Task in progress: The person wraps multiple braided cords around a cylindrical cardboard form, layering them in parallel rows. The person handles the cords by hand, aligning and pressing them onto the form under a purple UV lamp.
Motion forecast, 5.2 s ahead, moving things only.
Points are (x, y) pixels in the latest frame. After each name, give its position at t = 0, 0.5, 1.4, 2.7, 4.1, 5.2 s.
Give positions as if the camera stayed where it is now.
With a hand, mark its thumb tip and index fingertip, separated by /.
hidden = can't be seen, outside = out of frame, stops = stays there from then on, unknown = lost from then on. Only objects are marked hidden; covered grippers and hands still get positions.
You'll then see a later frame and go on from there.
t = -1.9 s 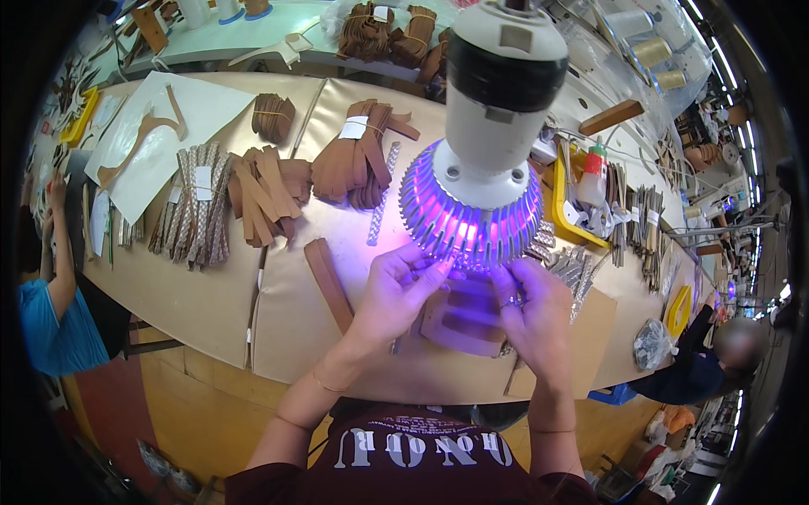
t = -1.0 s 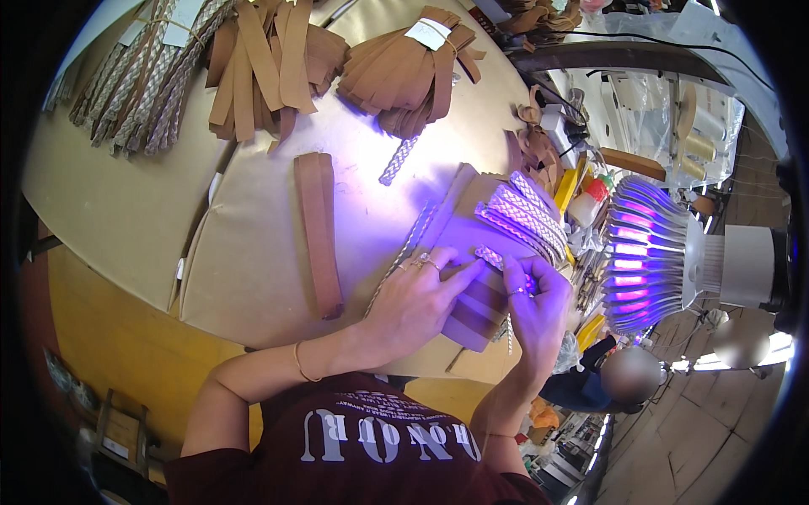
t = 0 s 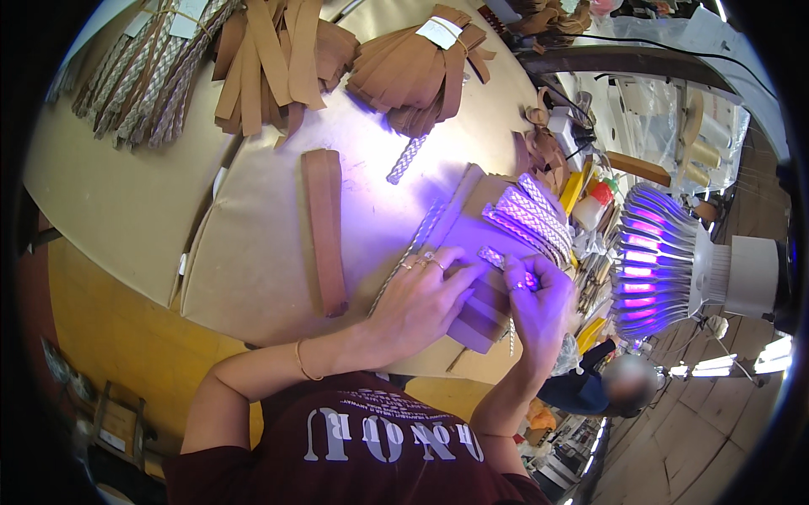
silver braided cord: (499, 261) (508, 266) (500, 269) (497, 267) (485, 258) (475, 251)
left hand: (458, 292)/(481, 262) (454, 287)/(485, 252) (451, 282)/(498, 264) (461, 300)/(494, 271) (465, 315)/(493, 268) (463, 330)/(491, 271)
right hand: (510, 258)/(510, 279) (516, 276)/(528, 280) (515, 274)/(516, 277) (528, 280)/(517, 293) (514, 277)/(495, 280) (491, 265)/(475, 271)

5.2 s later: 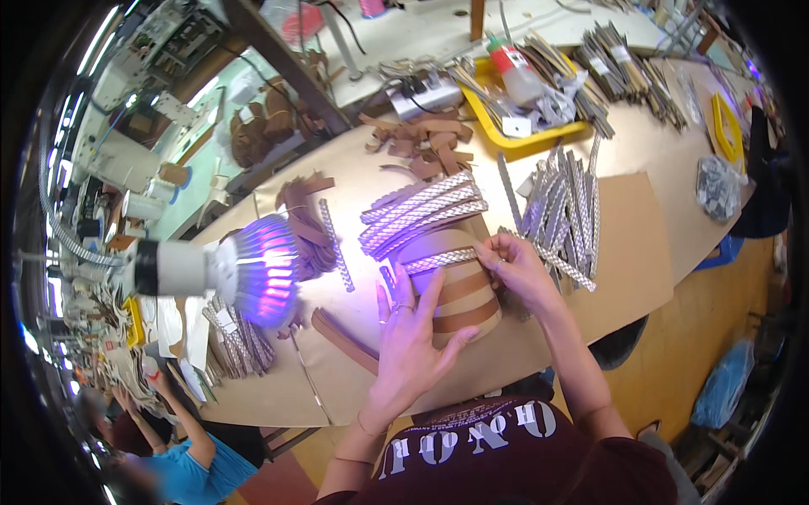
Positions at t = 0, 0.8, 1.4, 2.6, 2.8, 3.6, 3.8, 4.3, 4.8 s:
silver braided cord: (441, 259) (431, 181) (417, 190) hidden hidden hidden hidden hidden hidden
silver braided cord: hidden hidden hidden (640, 211) (644, 215) (422, 286) (421, 300) (442, 278) (446, 253)
brown leather strip: (461, 288) (461, 288) (445, 287) (442, 257) (442, 257) hidden hidden hidden hidden
left hand: (469, 326)/(436, 270) (419, 243)/(397, 195) (421, 296)/(418, 294) (355, 326)/(353, 314) (407, 333)/(407, 316) (429, 329)/(447, 310) (389, 305)/(397, 283) (431, 296)/(420, 279) (455, 304)/(430, 276)
right hand: (473, 248)/(480, 259) (475, 173)/(487, 163) (475, 281)/(484, 263) (666, 182)/(660, 186) (685, 182)/(676, 189) (387, 279)/(396, 285) (379, 286)/(391, 290) (457, 277)/(468, 265) (448, 247)/(468, 258)

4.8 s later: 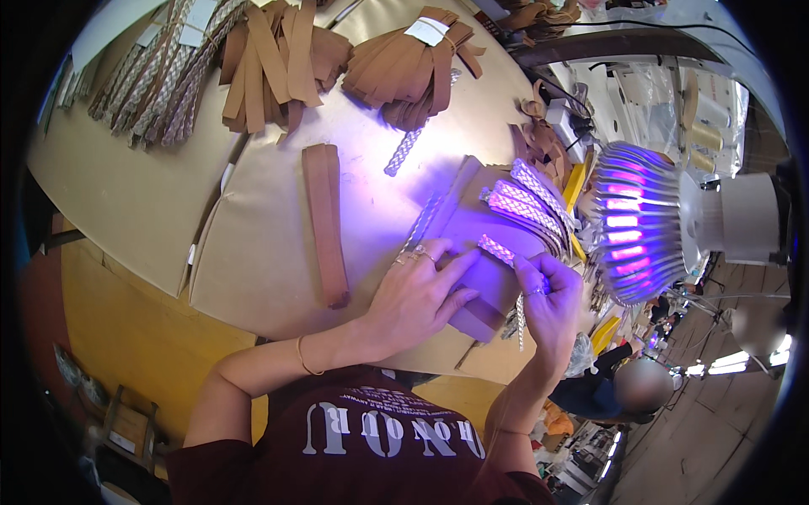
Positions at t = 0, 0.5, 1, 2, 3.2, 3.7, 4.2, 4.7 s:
silver braided cord: (508, 256) (503, 254) (502, 253) (518, 265) (517, 263) (500, 257) (492, 255) (491, 256)
left hand: (471, 294)/(472, 253) (472, 297)/(478, 253) (472, 296)/(476, 253) (482, 301)/(487, 244) (471, 314)/(488, 256) (470, 318)/(493, 259) (467, 319)/(487, 259) (461, 327)/(480, 254)
right hand: (521, 258)/(522, 279) (514, 252)/(521, 283) (513, 252)/(517, 281) (535, 268)/(539, 278) (542, 285)/(535, 283) (515, 269)/(505, 271) (503, 260)/(487, 261) (507, 255)/(502, 267)

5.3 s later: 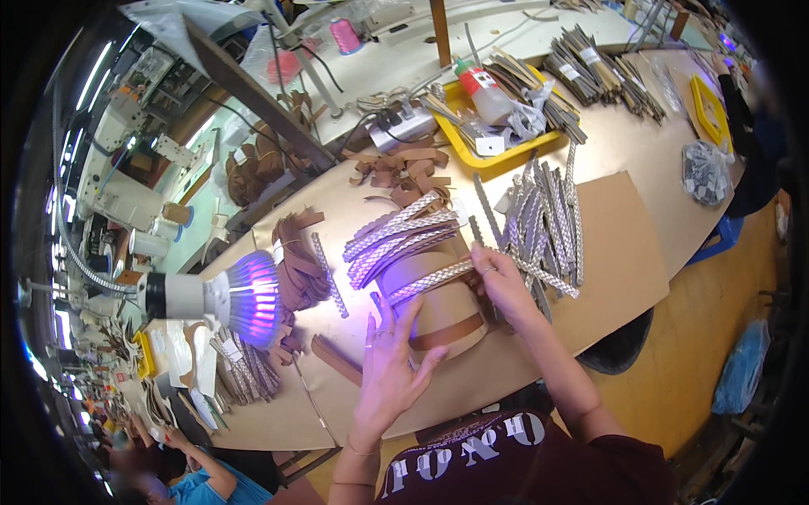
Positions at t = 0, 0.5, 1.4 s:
silver braided cord: (432, 279) (412, 297) (421, 295)
left hand: (447, 347)/(415, 296) (451, 353)/(420, 314) (484, 343)/(439, 296)
right hand: (467, 248)/(463, 263) (443, 269)/(463, 290) (458, 276)/(465, 288)

